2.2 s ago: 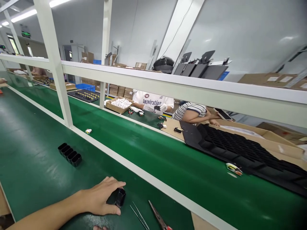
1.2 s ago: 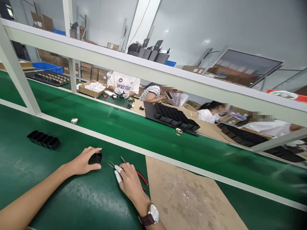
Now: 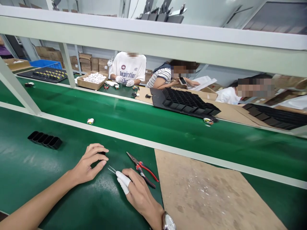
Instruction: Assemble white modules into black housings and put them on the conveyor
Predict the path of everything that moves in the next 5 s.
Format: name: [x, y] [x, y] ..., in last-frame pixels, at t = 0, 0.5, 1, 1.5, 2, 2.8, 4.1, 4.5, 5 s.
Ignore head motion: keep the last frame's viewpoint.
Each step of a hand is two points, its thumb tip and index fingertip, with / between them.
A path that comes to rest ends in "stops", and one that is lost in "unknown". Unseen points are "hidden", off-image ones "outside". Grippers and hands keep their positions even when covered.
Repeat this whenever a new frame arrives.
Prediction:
black plastic housing: [101, 155] [102, 156] [102, 156] [102, 156] [102, 156] [102, 156] [106, 168] stops
white module: [90, 121] [90, 121] [90, 121] [122, 136] [116, 178] [113, 173] [112, 173] [113, 169] [113, 169]
left hand: [104, 161]/[108, 160] [95, 143]/[97, 139] [104, 128]/[104, 119] [115, 139]/[115, 132] [108, 181]/[112, 174] [108, 180]/[110, 173] [107, 175]/[110, 154] [107, 174]/[111, 154] [108, 175]/[113, 155]
right hand: [123, 180]/[116, 172] [136, 170]/[128, 170] [140, 170]/[133, 166] [141, 171]/[133, 169] [117, 182]/[116, 174] [115, 182]/[114, 166] [121, 178]/[118, 165] [120, 179]/[119, 164] [119, 178]/[118, 162]

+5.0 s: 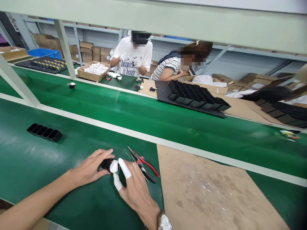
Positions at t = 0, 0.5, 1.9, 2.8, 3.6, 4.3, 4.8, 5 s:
black plastic housing: [107, 164] [107, 164] [102, 169] [108, 167] [110, 165] stops
metal tweezers: [135, 164] [135, 164] [135, 164] [135, 164] [121, 166] [120, 166] stops
right hand: [119, 172]/[119, 158] [120, 172]/[119, 157] [115, 175]/[106, 165] [124, 168]/[122, 157] [127, 172]/[120, 164] [125, 171]/[119, 173] [123, 171]/[118, 174] [124, 170]/[118, 170]

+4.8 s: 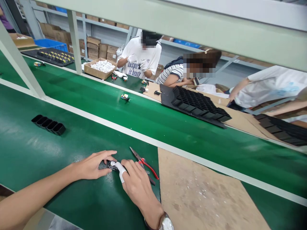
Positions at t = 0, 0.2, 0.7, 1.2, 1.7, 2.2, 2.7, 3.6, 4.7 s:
black plastic housing: [112, 165] [112, 165] [111, 165] [112, 164] [111, 165] [113, 165] [110, 164] [118, 162] [123, 116]
white module: [114, 164] [114, 164] [113, 164] [114, 164] [113, 164] [115, 165] [113, 163] [120, 158] [124, 113]
metal tweezers: [121, 164] [122, 164] [120, 164] [121, 164] [120, 164] [124, 163] [121, 164] [130, 169] [133, 167]
left hand: [109, 169]/[118, 152] [109, 170]/[117, 152] [109, 170]/[118, 152] [109, 170]/[118, 152] [109, 170]/[118, 151] [108, 170]/[117, 153] [108, 170]/[118, 154] [110, 162]/[113, 160] [113, 115]/[110, 108]
right hand: [126, 170]/[120, 172] [127, 169]/[121, 169] [126, 170]/[120, 173] [127, 170]/[121, 172] [125, 170]/[119, 172] [132, 169]/[125, 164] [119, 172]/[111, 162] [125, 170]/[125, 161] [124, 170]/[122, 163]

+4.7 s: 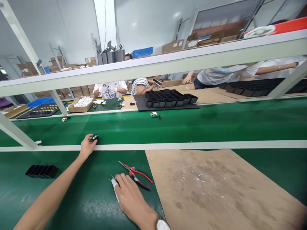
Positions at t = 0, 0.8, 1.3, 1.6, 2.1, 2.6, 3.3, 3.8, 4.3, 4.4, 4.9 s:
black plastic housing: [95, 139] [126, 139] stops
white module: [95, 136] [125, 138] stops
black plastic housing: [53, 172] [51, 170] [75, 168] [91, 175] [94, 177] [94, 177] [94, 181] [95, 184] [93, 185] [93, 182] [97, 184]
white module: [38, 142] [38, 142] [38, 142] [38, 142] [38, 142] [71, 140] [95, 182] [94, 181] [82, 175] [82, 176] [74, 174]
left hand: [97, 140]/[93, 135] [56, 166]/[57, 163] [74, 174]/[73, 175] [94, 180]/[94, 165] [76, 151]/[76, 143] [75, 139]/[74, 135] [105, 185]/[104, 167] [104, 191]/[104, 169] [100, 195]/[100, 166] [97, 195]/[96, 164] [98, 191]/[99, 168]
right hand: [119, 190]/[114, 183] [110, 204]/[107, 211] [111, 205]/[100, 205] [114, 206]/[102, 207] [128, 189]/[120, 187] [131, 185]/[124, 182] [117, 193]/[108, 184] [108, 200]/[108, 182] [112, 190]/[105, 174] stops

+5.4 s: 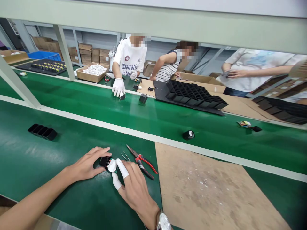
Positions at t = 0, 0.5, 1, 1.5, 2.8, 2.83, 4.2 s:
metal tweezers: [127, 158] [127, 158] [127, 158] [127, 158] [127, 158] [127, 158] [120, 166]
black plastic housing: [105, 162] [105, 162] [106, 165] [106, 165] [101, 170] [101, 170] [107, 167]
white module: [112, 165] [112, 165] [113, 166] [110, 163] [103, 166] [103, 166] [110, 164]
left hand: [104, 165]/[110, 148] [105, 167]/[112, 149] [106, 168]/[113, 152] [107, 171]/[112, 152] [103, 174]/[113, 152] [103, 174]/[113, 152] [107, 172]/[113, 152]
right hand: [118, 173]/[116, 158] [117, 171]/[116, 159] [117, 173]/[115, 163] [117, 174]/[115, 175] [113, 174]/[106, 164] [113, 174]/[106, 164] [127, 173]/[121, 172]

